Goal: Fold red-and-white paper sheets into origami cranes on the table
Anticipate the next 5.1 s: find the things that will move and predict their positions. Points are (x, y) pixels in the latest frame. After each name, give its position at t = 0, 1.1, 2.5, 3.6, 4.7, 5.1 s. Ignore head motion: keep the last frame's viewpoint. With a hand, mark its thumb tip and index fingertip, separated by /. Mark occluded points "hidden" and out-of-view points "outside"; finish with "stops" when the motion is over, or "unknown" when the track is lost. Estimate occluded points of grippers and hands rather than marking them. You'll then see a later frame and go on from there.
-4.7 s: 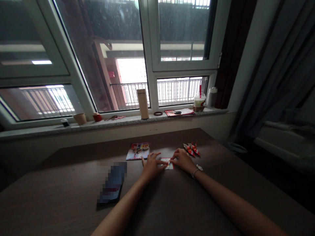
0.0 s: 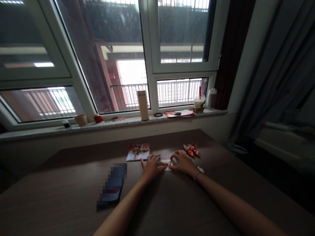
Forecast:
right hand: (170, 166)/(171, 159) (168, 168)/(169, 164) (172, 160)/(171, 161) (168, 166)/(170, 161) (173, 159)/(171, 159) (171, 162)/(170, 160)

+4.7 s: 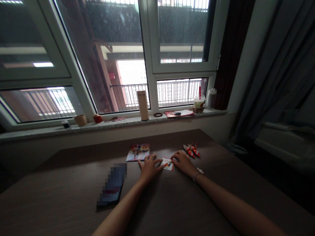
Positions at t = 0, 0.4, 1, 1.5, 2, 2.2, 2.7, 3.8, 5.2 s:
small red-and-white folded paper: (167, 164) (167, 165) (167, 164) (167, 161) (168, 154) (166, 159) (165, 162) (166, 164) (167, 164)
left hand: (163, 165)/(163, 161) (162, 166)/(163, 161) (163, 166)/(161, 165) (161, 164)/(160, 160) (159, 161)/(158, 154) (158, 159)/(158, 155) (160, 165)/(160, 161) (164, 165)/(164, 160) (164, 166)/(164, 158)
right hand: (173, 159)/(171, 159) (171, 162)/(170, 161) (172, 162)/(172, 160) (172, 161)/(172, 161) (173, 155)/(175, 156) (173, 159)/(173, 161) (170, 164)/(168, 163) (170, 166)/(167, 165) (172, 164)/(171, 162)

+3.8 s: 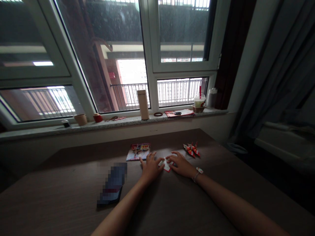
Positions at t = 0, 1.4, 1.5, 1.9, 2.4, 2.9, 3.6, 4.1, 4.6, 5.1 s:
left hand: (164, 164)/(164, 159) (164, 166)/(164, 158) (164, 166)/(164, 159) (165, 167)/(164, 160) (167, 170)/(165, 161) (167, 173)/(166, 161) (166, 174)/(165, 161) (168, 171)/(165, 161) stops
right hand: (170, 166)/(167, 165) (172, 163)/(171, 161) (173, 163)/(171, 161) (175, 161)/(171, 159) (171, 162)/(170, 159) (170, 162)/(169, 161) stops

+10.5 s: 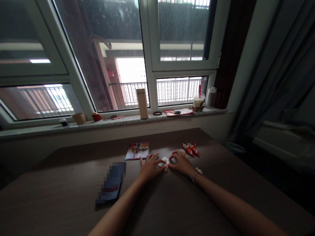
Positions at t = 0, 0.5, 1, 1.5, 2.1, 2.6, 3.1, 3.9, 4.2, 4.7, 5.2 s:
right hand: (169, 165)/(169, 160) (167, 170)/(169, 160) (169, 165)/(169, 161) (167, 171)/(169, 160) (169, 163)/(168, 160) (166, 172)/(168, 161) (168, 166)/(168, 160) (168, 159)/(170, 158) stops

